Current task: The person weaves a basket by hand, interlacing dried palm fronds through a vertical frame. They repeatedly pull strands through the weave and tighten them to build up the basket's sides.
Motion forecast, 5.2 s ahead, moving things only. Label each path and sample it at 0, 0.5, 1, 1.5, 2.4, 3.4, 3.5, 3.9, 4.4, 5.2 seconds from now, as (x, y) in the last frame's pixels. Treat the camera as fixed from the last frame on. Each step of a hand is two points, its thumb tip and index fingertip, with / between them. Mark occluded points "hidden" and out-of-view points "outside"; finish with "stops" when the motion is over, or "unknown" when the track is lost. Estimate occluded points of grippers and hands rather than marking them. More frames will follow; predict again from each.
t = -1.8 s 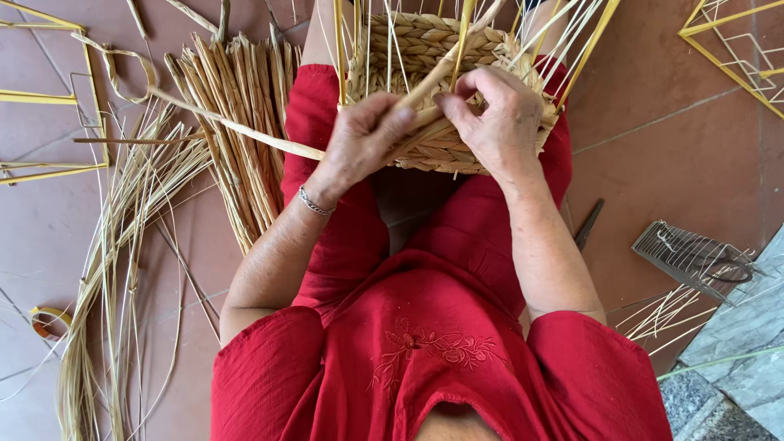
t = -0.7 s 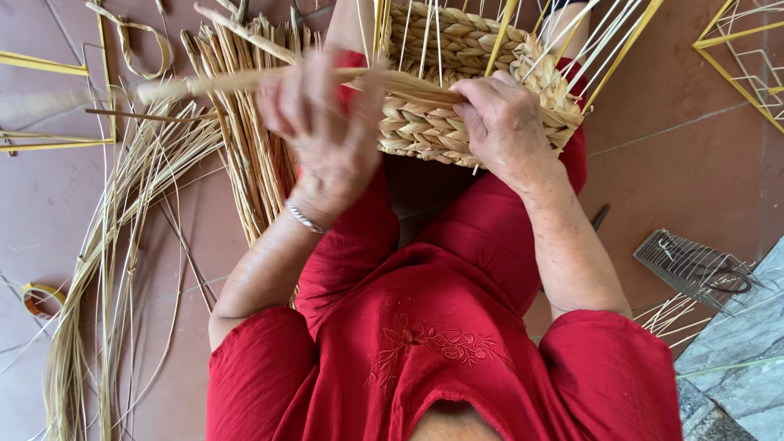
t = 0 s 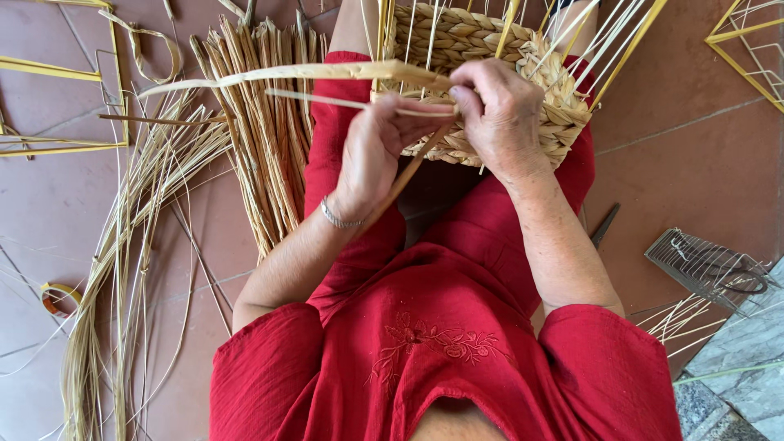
woven basket on yellow frame: (478, 86) (478, 81) (484, 83) (488, 81) (498, 87) (489, 89) (494, 87) (491, 92) (494, 92) (492, 101)
left hand: (389, 94)/(432, 104) (393, 102)/(393, 100) (418, 113)/(416, 95) (429, 67)/(433, 53) (395, 132)/(380, 95) (404, 59)/(400, 64) (377, 69)/(393, 81) (385, 88)/(374, 57) (380, 106)/(383, 88) (397, 63)/(410, 30)
right hand: (453, 82)/(456, 79) (459, 71)/(464, 79) (455, 80)/(445, 69) (457, 85)/(462, 76) (445, 71)/(455, 66) (438, 84)/(436, 80) (438, 79)/(436, 72) (430, 88)/(428, 90) (434, 67)/(436, 51) (421, 72)/(418, 70)

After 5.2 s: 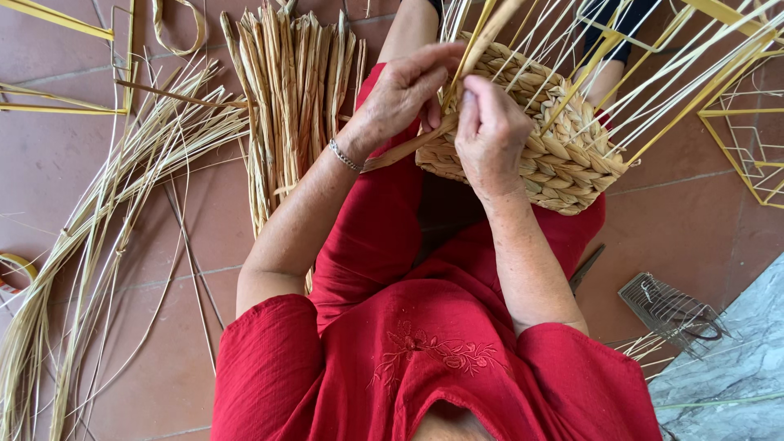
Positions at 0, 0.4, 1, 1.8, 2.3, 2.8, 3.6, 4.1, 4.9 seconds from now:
woven basket on yellow frame: (524, 125) (515, 118) (502, 123) (510, 119) (518, 119) (522, 120) (550, 124) (513, 112) (501, 103)
dried palm frond: hidden hidden hidden (304, 69) (336, 93) (327, 88) (382, 60) (455, 173) (499, 170)
left hand: (441, 71)/(459, 43) (385, 63)/(407, 76) (278, 60)/(273, 65) (414, 71)/(400, 71) (434, 101)/(429, 96) (424, 142)/(412, 116) (377, 101)/(378, 88) (427, 135)/(406, 70) (523, 164)/(528, 159)
right hand: (463, 85)/(461, 82) (455, 102)/(454, 82) (449, 103)/(454, 85) (454, 102)/(464, 78) (462, 92)/(461, 81) (459, 109)/(466, 87) (489, 74)/(490, 67) (614, 137)/(625, 111) (584, 130)/(590, 124)

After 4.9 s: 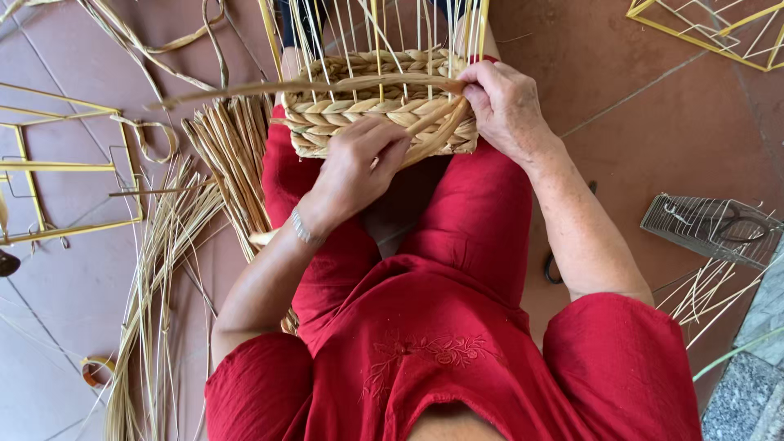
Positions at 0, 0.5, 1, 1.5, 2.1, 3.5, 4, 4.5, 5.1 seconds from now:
dried palm frond: (410, 156) (412, 178) (387, 191) (312, 171) (367, 55) (349, 123) (305, 134) (316, 141) (365, 173)
left hand: (402, 144)/(402, 138) (444, 113)/(445, 105) (400, 115)/(399, 109) (399, 124)/(386, 124) (419, 87)/(413, 57) (332, 144)/(338, 113) (389, 108)/(396, 96) (411, 76)/(410, 66) (377, 117)/(374, 90)
right hand: (467, 87)/(466, 80) (466, 85)/(468, 78) (449, 86)/(461, 89) (450, 93)/(439, 78) (452, 99)/(455, 88) (449, 77)/(458, 47) (431, 118)/(424, 93) (437, 102)/(437, 87) (430, 109)/(427, 103)

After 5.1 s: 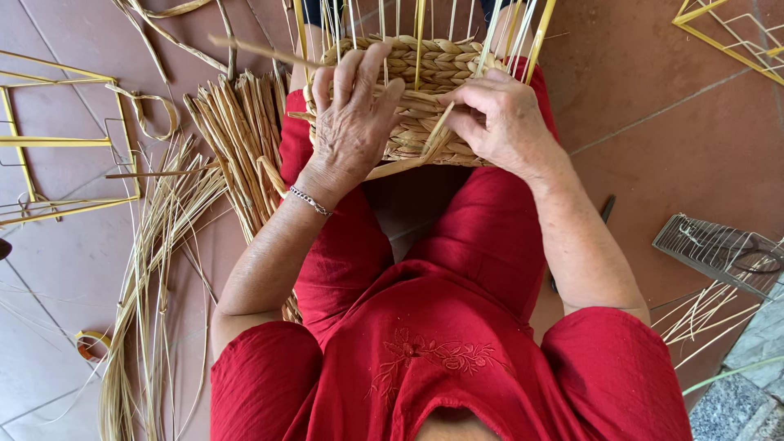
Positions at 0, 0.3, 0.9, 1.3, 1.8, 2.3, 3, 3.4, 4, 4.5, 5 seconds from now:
woven basket on yellow frame: (407, 98) (409, 97) (412, 95) (413, 102) (413, 96) (407, 100) (400, 100) (408, 102) (420, 113) stops
dried palm frond: (380, 172) (386, 169) (357, 96) (438, 26) (420, 34) (403, 50) (259, 68) (264, 122) (311, 174) (325, 150) (278, 168)
left hand: (396, 114)/(397, 86) (383, 122)/(396, 105) (333, 91)/(323, 85) (409, 65)/(421, 39) (398, 74)/(391, 65) (381, 102)/(377, 92) (252, 82)/(267, 88) (200, 103)/(235, 106) (298, 162)/(323, 156) (318, 161)/(314, 160) (364, 90)/(374, 94)
right hand: (453, 110)/(451, 104) (448, 87)/(455, 87) (428, 121)/(430, 100) (436, 80)/(446, 62) (434, 88)/(432, 69) (428, 103)/(430, 88) (503, 103)/(502, 100) (514, 101)/(510, 98) (512, 80)/(508, 72) (427, 119)/(396, 104) (414, 117)/(413, 106)

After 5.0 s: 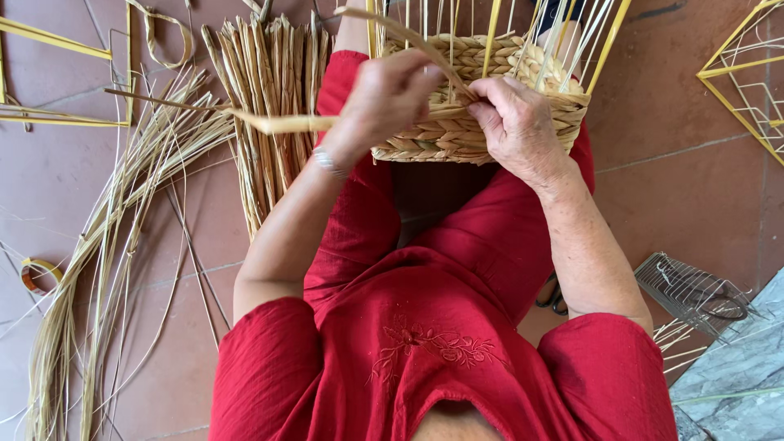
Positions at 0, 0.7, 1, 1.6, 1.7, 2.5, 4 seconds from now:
dried palm frond: (312, 124) (364, 198) (370, 200) (386, 196) (386, 194) hidden hidden
dried palm frond: hidden hidden hidden hidden hidden (317, 134) (333, 134)
left hand: (429, 64)/(432, 71) (392, 114)/(384, 91) (395, 138)/(380, 136) (261, 79)/(261, 81) (254, 76)/(254, 74) (432, 111)/(417, 98) (420, 106)/(425, 89)
right hand: (469, 107)/(473, 95) (451, 113)/(452, 111) (457, 99)/(459, 106) (462, 109)/(467, 103) (460, 109)/(468, 106) (458, 128)/(469, 120) (447, 101)/(450, 93)

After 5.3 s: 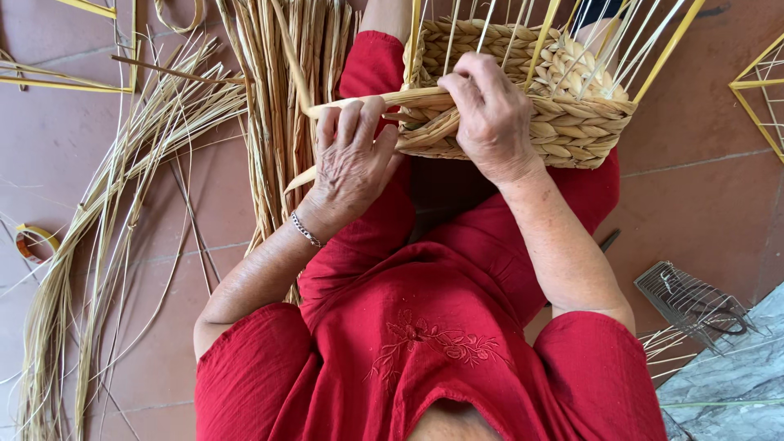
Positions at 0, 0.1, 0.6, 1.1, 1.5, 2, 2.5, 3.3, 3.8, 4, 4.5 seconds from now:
woven basket on yellow frame: (514, 93) (510, 94) (514, 95) (511, 91) (506, 99) (508, 99) (506, 99) (496, 103) (501, 98) (501, 98) (503, 92)
dried palm frond: (331, 108) (330, 104) (327, 92) (325, 165) (363, 211) (360, 207) (302, 85) (394, 22) (228, 71) (284, 147) (516, 107)
left hand: (397, 158)/(390, 132) (391, 141)/(386, 129) (429, 123)/(438, 108) (392, 88)/(411, 97) (401, 93)/(395, 44) (382, 120)/(363, 92) (308, 111)/(278, 87) (383, 46)/(373, 26) (176, 58)/(219, 66) (326, 153)/(367, 170) (394, 134)/(376, 109)
right hand: (463, 72)/(446, 73) (454, 81)/(444, 75) (455, 98)/(462, 87) (451, 91)/(456, 78) (444, 105)/(447, 103) (440, 75)/(458, 57) (418, 107)/(422, 92) (428, 83)/(429, 59) (508, 100)/(497, 95) (467, 106)/(441, 121) (479, 99)/(488, 91)

